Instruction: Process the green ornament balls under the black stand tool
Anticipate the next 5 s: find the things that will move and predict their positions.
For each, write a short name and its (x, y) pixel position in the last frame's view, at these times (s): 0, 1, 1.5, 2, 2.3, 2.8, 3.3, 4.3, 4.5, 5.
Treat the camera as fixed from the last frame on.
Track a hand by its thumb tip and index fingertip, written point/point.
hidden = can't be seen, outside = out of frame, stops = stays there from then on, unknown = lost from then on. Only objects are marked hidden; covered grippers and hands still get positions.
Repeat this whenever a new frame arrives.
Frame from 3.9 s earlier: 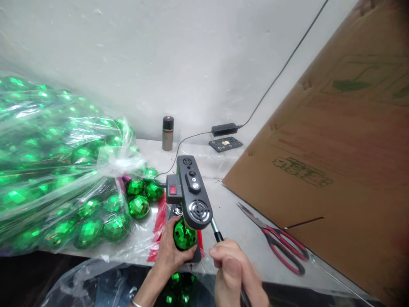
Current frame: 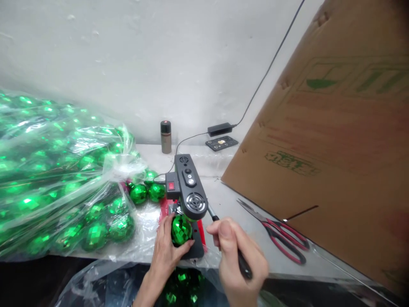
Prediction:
green faceted ornament ball: (181, 229) (172, 229) (180, 227) (188, 232) stops
press lever with black grip: (215, 219) (215, 218) (216, 218) (217, 221) (216, 225) (215, 227) stops
left hand: (186, 237)/(174, 214) (180, 235)/(165, 217) (185, 237)/(170, 216) (193, 237)/(180, 218) (193, 238)/(182, 219) (193, 239)/(184, 220) (194, 238)/(184, 219) stops
right hand: (219, 222)/(207, 237) (220, 221)/(207, 236) (220, 224)/(206, 237) (220, 227)/(206, 240) (220, 237)/(206, 245) (225, 244)/(205, 246) (224, 246)/(205, 247) (227, 250)/(206, 249) (225, 252)/(206, 251) (220, 244)/(204, 245)

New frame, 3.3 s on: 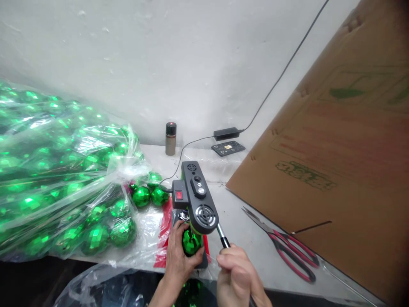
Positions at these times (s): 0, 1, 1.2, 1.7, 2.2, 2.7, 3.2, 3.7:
green faceted ornament ball: (160, 196) (160, 196) (160, 196) (160, 196) (160, 196) (159, 203) (181, 236) (189, 238)
left hand: (196, 245)/(186, 225) (195, 244)/(186, 224) (196, 244)/(187, 224) (196, 242)/(186, 222) (169, 238)/(160, 218) (164, 201)/(155, 193) (185, 239)/(170, 221) (195, 246)/(181, 221)
right hand: (235, 265)/(213, 262) (239, 269)/(213, 264) (237, 271)/(213, 266) (230, 261)/(211, 260) (228, 252)/(213, 258) (229, 250)/(212, 255) (235, 243)/(214, 251) (234, 248)/(215, 255)

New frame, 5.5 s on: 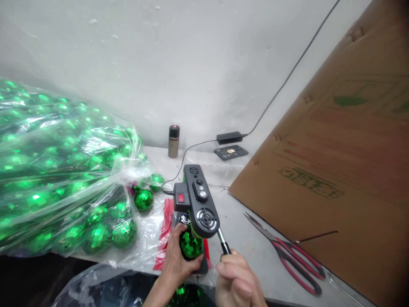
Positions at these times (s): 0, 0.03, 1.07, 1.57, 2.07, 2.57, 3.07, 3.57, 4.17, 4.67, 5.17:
green faceted ornament ball: (191, 243) (191, 243) (187, 256) hidden hidden hidden hidden hidden hidden hidden hidden
green faceted ornament ball: (144, 200) (144, 200) (144, 200) (142, 197) (162, 220) (184, 241) (190, 240) (191, 243) stops
press lever with black grip: (226, 248) (225, 248) (227, 241) (225, 245) (227, 240) (229, 242) (228, 241) (226, 245) (225, 247) stops
left hand: (195, 253)/(184, 228) (195, 253)/(184, 228) (193, 269)/(181, 240) (152, 196)/(144, 190) (158, 212)/(158, 207) (186, 249)/(175, 223) (190, 248)/(179, 224) (195, 254)/(183, 226) stops
right hand: (231, 278)/(211, 273) (231, 278)/(212, 274) (238, 251)/(217, 255) (228, 260)/(213, 264) (238, 247)/(215, 254) (236, 251)/(215, 258) (238, 248)/(216, 258) (234, 258)/(215, 265) (236, 271)/(213, 266) (235, 273)/(214, 267) (237, 272)/(216, 270)

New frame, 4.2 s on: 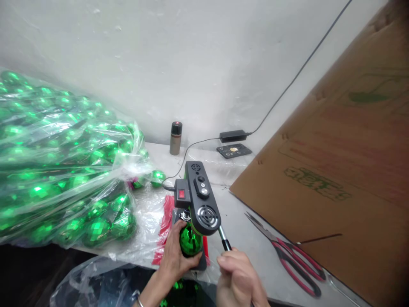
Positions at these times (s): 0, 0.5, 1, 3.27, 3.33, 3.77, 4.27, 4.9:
green faceted ornament ball: (157, 179) (157, 179) (157, 179) (171, 234) (172, 234) (187, 239) stops
press lever with black grip: (226, 245) (227, 246) (227, 247) (230, 236) (230, 236) (230, 238) stops
left hand: (194, 251)/(184, 224) (196, 250)/(185, 224) (196, 251)/(185, 224) (168, 224)/(168, 217) (172, 228)/(169, 218) (190, 250)/(181, 221) (184, 244)/(176, 219) (187, 245)/(180, 221)
right hand: (237, 269)/(213, 263) (235, 271)/(214, 264) (238, 270)/(216, 267) (237, 242)/(217, 252) (236, 243)/(217, 253) (236, 247)/(220, 256) (235, 247)/(217, 257) (237, 248)/(217, 259)

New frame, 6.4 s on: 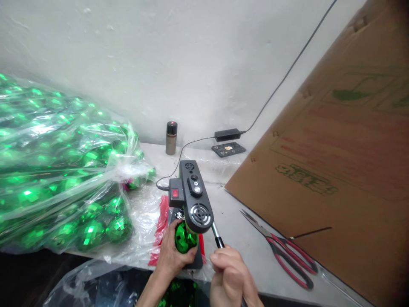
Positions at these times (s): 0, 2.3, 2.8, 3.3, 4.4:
green faceted ornament ball: (150, 174) (150, 174) (152, 184) (153, 194) (184, 237)
left hand: (190, 247)/(180, 221) (156, 217)/(154, 205) unknown

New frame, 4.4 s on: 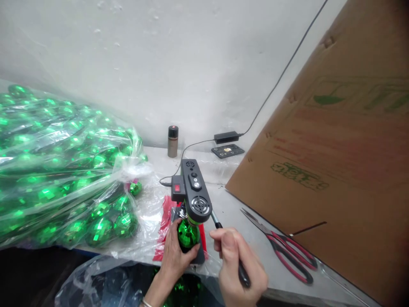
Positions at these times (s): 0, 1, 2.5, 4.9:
green faceted ornament ball: (135, 188) (135, 188) (135, 188) (167, 220)
left hand: (194, 242)/(180, 221) (194, 245)/(182, 221) (194, 244)/(182, 221) (167, 215)/(160, 210)
right hand: (223, 235)/(209, 240) (226, 243)/(207, 243) (229, 250)/(208, 247) (226, 222)/(210, 233)

